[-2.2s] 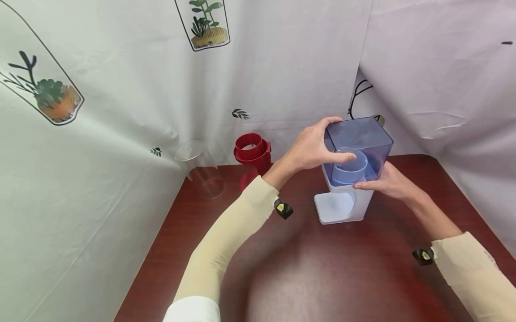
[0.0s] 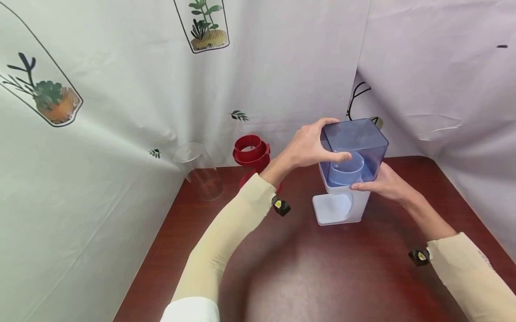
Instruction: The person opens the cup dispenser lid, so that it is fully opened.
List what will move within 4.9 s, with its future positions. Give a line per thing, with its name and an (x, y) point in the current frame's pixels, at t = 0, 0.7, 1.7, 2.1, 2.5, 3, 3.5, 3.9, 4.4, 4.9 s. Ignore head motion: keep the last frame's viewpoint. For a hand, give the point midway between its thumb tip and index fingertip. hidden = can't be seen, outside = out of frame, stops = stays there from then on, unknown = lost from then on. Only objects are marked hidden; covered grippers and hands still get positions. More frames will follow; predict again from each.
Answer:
translucent blue square dispenser lid: (352, 152) (352, 152) (351, 152) (350, 152) (349, 150) (353, 150) (348, 145) (342, 142) (327, 143) (315, 144)
left hand: (343, 138) (342, 139) (341, 138) (340, 139) (340, 136) (344, 136) (335, 128) (328, 126) (313, 128) (301, 131)

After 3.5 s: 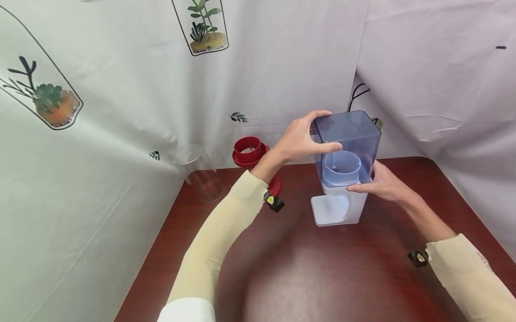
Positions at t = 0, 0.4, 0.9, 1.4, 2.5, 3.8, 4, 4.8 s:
translucent blue square dispenser lid: (347, 146) (341, 143) (326, 144) (314, 145) (272, 181) (227, 208) (220, 211) (203, 214)
white cup dispenser base: (341, 193) (342, 192) (343, 190) (346, 186) (337, 188) (305, 199) (301, 200) (289, 202)
left hand: (334, 129) (327, 127) (312, 129) (300, 132) (258, 172) (212, 202) (205, 205) (186, 210)
right hand: (349, 174) (349, 173) (353, 169) (355, 167) (347, 170) (311, 184) (305, 184) (297, 185)

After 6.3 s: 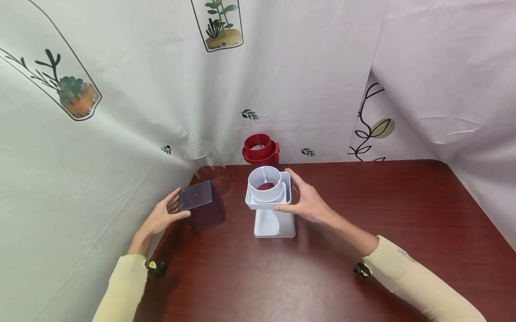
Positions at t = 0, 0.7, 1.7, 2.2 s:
white cup dispenser base: (271, 202) (263, 200) (261, 195) (262, 195)
right hand: (278, 189) (268, 187) stops

